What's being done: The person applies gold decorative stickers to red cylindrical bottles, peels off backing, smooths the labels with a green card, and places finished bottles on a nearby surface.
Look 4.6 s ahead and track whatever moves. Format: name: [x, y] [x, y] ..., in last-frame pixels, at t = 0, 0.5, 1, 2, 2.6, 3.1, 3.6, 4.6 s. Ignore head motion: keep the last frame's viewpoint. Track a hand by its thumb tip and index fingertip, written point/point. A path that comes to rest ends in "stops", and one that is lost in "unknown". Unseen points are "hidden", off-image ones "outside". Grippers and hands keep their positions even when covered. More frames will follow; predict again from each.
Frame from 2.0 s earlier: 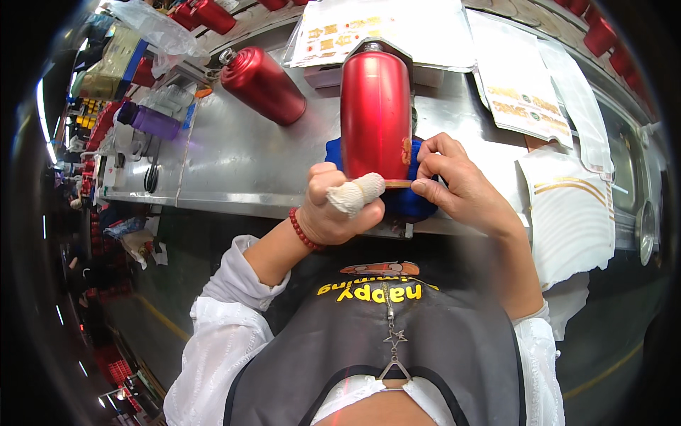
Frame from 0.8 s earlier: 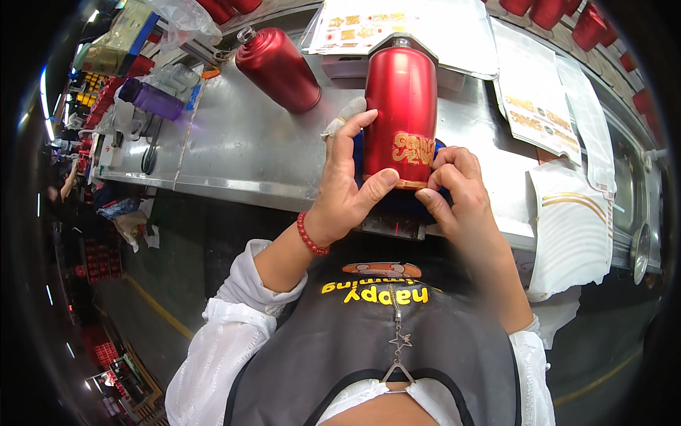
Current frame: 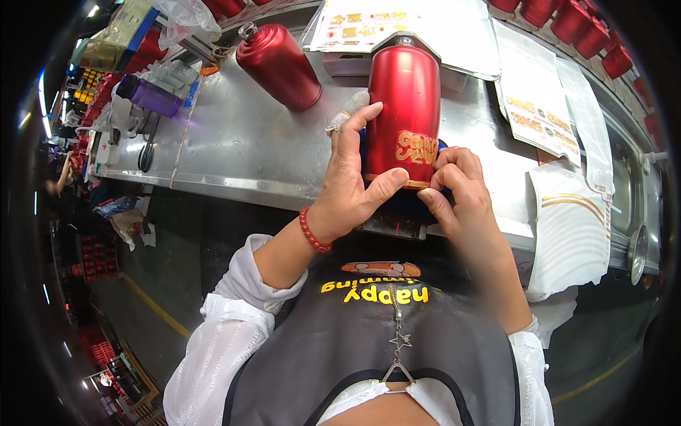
left hand: [405, 175]/[375, 106] [405, 173]/[376, 105] [384, 168]/[362, 109] [387, 182]/[372, 128] [401, 181]/[372, 113] [403, 185]/[369, 111] [402, 180]/[368, 109] [399, 205]/[422, 196]
right hand: [422, 196]/[437, 188] [422, 195]/[438, 187] [421, 194]/[437, 187] [428, 194]/[443, 190] [426, 195]/[441, 189] [426, 194]/[440, 188] [425, 194]/[441, 190] [445, 190]/[447, 173]

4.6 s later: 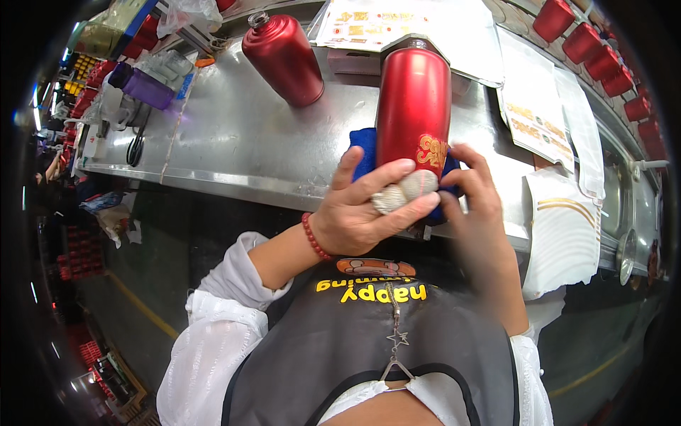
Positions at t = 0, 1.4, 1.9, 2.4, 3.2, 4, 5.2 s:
red cylindrical bottle: [414, 114] [422, 107] [419, 108] [412, 116] [383, 123] [373, 133] [393, 114]
narrow white backing sheet: [581, 128] [581, 128] [581, 128] [578, 126] [575, 136] [563, 123] [631, 260]
left hand: [406, 205]/[431, 197] [415, 183]/[424, 126] [410, 186]/[412, 123] [399, 194]/[370, 120] [375, 205]/[329, 131] [371, 212]/[328, 145] [375, 184]/[342, 116]
right hand: [449, 192]/[452, 175] [445, 180]/[448, 172] [442, 185]/[443, 172] [594, 169]/[588, 158] [604, 191]/[600, 189] [581, 94]/[573, 78] unknown

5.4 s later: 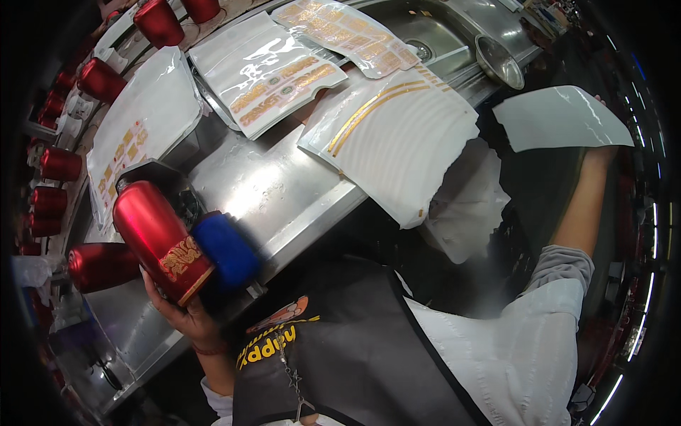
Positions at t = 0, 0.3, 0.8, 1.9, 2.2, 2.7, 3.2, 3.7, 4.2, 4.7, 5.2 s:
red cylindrical bottle: [161, 240] [162, 236] [145, 225] [145, 244] [143, 255] [132, 276] [140, 257] [137, 256] [138, 254] [133, 258] [123, 274]
narrow white backing sheet: [562, 119] [531, 159] hidden hidden hidden hidden hidden hidden hidden hidden hidden
gold square character sticker: hidden hidden hidden hidden [184, 123] [159, 234] [167, 230] [158, 223] [158, 224] [164, 220] [138, 243]
left hand: [189, 300]/[143, 273] [189, 298]/[145, 270] [193, 301]/[146, 276] [220, 278]/[162, 262] [216, 279]/[155, 262] [194, 296]/[144, 253] [151, 227]/[134, 206] [154, 230]/[134, 210] [153, 233]/[136, 211] [154, 233]/[136, 211] [166, 293]/[121, 239]
right hand: [605, 117]/[601, 98] [547, 128]/[545, 124] [412, 56]/[423, 64] [297, 35]/[300, 31] [190, 106]/[185, 99] [140, 217]/[132, 212] [183, 232]/[143, 217] [185, 242]/[145, 218] [185, 242]/[150, 217] [165, 196]/[130, 187] [161, 215]/[164, 197]

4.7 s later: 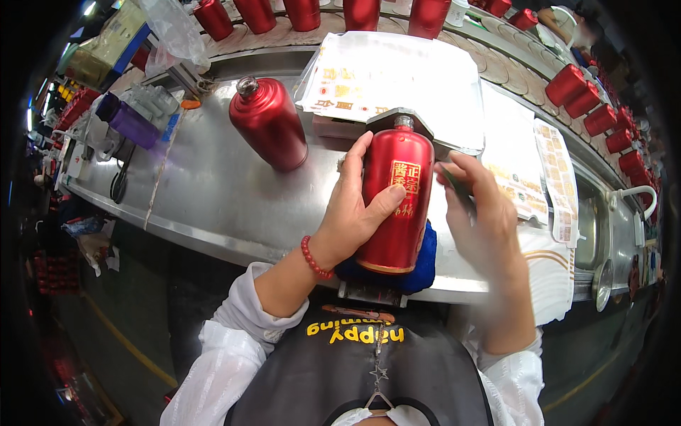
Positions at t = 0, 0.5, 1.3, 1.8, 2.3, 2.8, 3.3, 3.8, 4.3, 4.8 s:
red cylindrical bottle: [396, 197] [396, 206] [397, 210] [397, 200] [362, 204] outside outside outside outside hidden
green smoothing card: [458, 190] [451, 199] [405, 217] [414, 197] hidden hidden hidden hidden hidden hidden
gold square character sticker: [404, 185] [405, 190] [405, 184] [409, 180] [374, 244] [231, 372] hidden hidden hidden hidden
left hand: [401, 189]/[370, 140] [382, 249]/[376, 158] [384, 189]/[399, 140] [369, 125]/[393, 131] [354, 151]/[362, 153] [200, 380]/[189, 374] outside outside [200, 311]/[188, 306] [406, 177]/[413, 161]
right hand: [450, 186]/[452, 153] [438, 195]/[446, 185] [414, 222]/[414, 214] [421, 203]/[418, 187] outside [368, 189]/[369, 166] [347, 248]/[358, 214] [344, 268]/[352, 232] [361, 243]/[359, 211] [460, 151]/[432, 150]

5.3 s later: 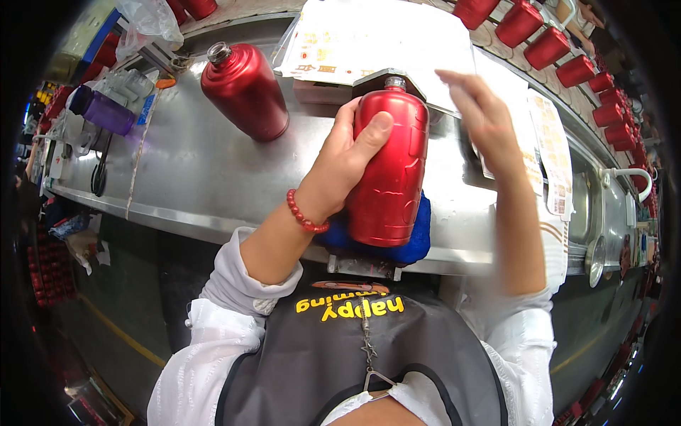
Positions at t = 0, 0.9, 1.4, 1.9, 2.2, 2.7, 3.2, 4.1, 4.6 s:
red cylindrical bottle: [387, 165] [387, 162] [388, 163] [385, 167] [391, 166] [349, 147] [386, 163] [395, 170] [388, 168]
green smoothing card: hidden hidden hidden [554, 53] [616, 153] [613, 221] [599, 275] hidden hidden
wide white backing sheet: [381, 45] [384, 57] [383, 52] [464, 64] [570, 109] [576, 346] hidden hidden hidden
gold lettering sticker with red seal: hidden hidden hidden hidden hidden hidden hidden [408, 42] [419, 63]
left hand: [385, 114]/[385, 106] [369, 129]/[370, 109] [371, 132]/[371, 110] [367, 124]/[378, 108] [362, 119]/[381, 111] [313, 100]/[345, 106] [354, 117]/[379, 117] [380, 145]/[373, 116] [344, 66]/[350, 58]
right hand: [455, 88]/[439, 72] [450, 28]/[450, 19] [465, 36]/[466, 34] [550, 23]/[549, 24] [635, 138]/[627, 129] [588, 360]/[590, 347] [614, 262]/[618, 249] [429, 35]/[414, 28] [449, 77]/[437, 66]

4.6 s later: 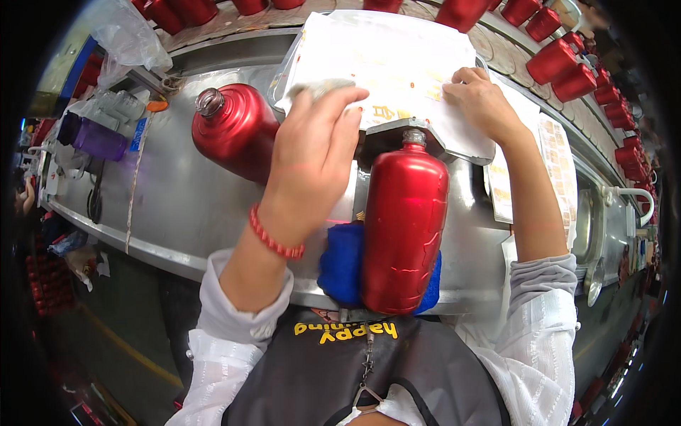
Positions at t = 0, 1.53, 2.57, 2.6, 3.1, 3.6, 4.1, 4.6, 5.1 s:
gold lettering sticker with red seal: [428, 85] [438, 67] [440, 78] [441, 79] [431, 78] [427, 80] [440, 76] [447, 72] [456, 64]
left hand: [354, 112]/[360, 96] [343, 93]/[354, 76] [411, 76]/[428, 82] [408, 76]/[426, 82] [405, 77]/[420, 78] [405, 76]/[410, 76] [397, 76]/[410, 78] [398, 80]/[418, 82] [399, 80]/[417, 81]
right hand: [460, 101]/[447, 88] [466, 61]/[448, 51] [467, 88]/[450, 73] [469, 90]/[451, 75] [458, 81]/[437, 59] [445, 82]/[426, 61] [470, 76]/[452, 57] [483, 86]/[468, 76] [472, 69]/[486, 76]

